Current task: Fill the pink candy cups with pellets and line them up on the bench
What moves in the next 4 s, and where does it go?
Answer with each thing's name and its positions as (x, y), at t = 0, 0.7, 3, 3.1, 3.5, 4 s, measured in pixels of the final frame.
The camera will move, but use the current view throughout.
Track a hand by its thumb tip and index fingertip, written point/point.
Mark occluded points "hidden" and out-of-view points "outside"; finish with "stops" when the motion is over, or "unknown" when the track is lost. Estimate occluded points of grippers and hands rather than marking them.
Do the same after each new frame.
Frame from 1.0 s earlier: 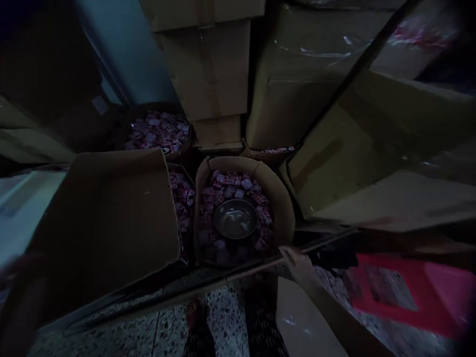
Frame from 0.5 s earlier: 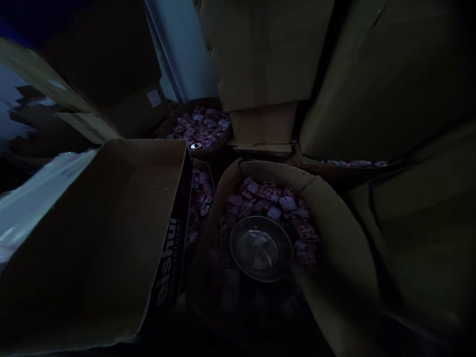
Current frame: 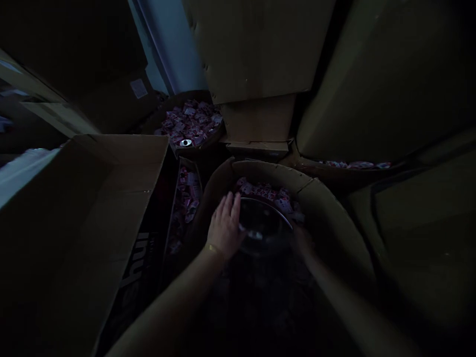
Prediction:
red steel bowl: (263, 225) (257, 220) (150, 178) (108, 174) (37, 150) (257, 191)
first batch of pink candy cups: hidden hidden (152, 152) (85, 170) (97, 232) (98, 241)
left hand: (243, 236)/(235, 201) (241, 218)/(250, 203) unknown
right hand: (287, 227)/(284, 206) (272, 228)/(272, 211) unknown

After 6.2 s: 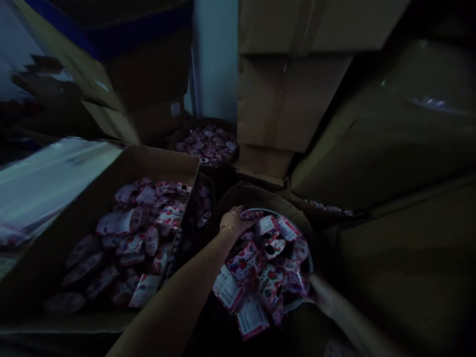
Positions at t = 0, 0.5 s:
red steel bowl: (269, 260) (182, 174)
second batch of pink candy cups: (260, 266) (173, 183)
left hand: (256, 221)/(245, 207) (132, 147)/(123, 143)
right hand: (299, 277)/(298, 279) (204, 176)/(205, 170)

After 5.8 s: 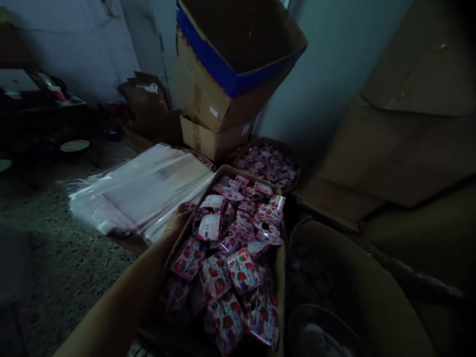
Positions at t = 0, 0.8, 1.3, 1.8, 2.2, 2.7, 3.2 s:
open cardboard box with black printed side: hidden (225, 270) outside hidden hidden hidden hidden
right hand: (327, 321)/(326, 307) (282, 253)/(278, 257) unknown

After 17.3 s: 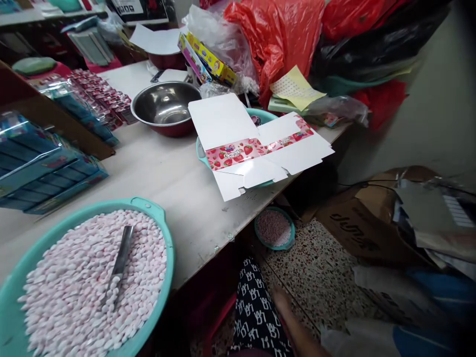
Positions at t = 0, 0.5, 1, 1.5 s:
teal basket of pink pellets with metal scoop: (89, 278) (89, 278) (89, 278) (112, 285)
magenta plastic stool: hidden (202, 322) outside (171, 350)

